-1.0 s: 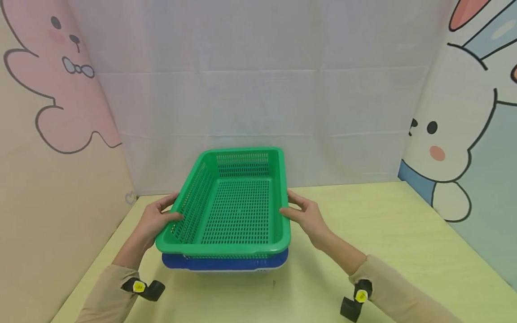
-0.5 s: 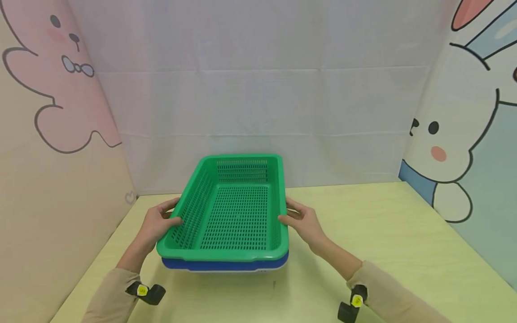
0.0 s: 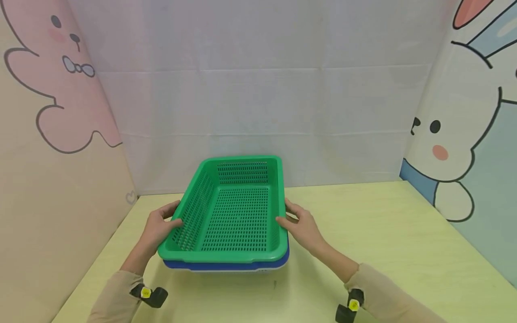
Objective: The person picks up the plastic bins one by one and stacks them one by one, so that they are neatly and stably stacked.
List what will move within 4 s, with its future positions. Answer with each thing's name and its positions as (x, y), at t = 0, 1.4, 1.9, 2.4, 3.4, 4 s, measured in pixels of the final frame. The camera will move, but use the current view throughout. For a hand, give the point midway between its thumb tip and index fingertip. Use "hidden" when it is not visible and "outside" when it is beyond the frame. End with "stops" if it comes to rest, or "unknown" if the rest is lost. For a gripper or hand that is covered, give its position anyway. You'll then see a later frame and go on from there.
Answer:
green perforated plastic bin: (233, 213) (236, 217) (241, 216) (248, 215) (263, 214) (270, 214)
blue plastic bin: (226, 266) (227, 269) (233, 268) (243, 267) (261, 266) (270, 265)
white plastic bin: (226, 272) (227, 272) (233, 271) (243, 270) (261, 268) (270, 268)
left hand: (179, 211) (182, 217) (187, 217) (195, 216) (211, 215) (218, 214)
right hand: (279, 207) (281, 213) (287, 213) (296, 213) (312, 212) (318, 211)

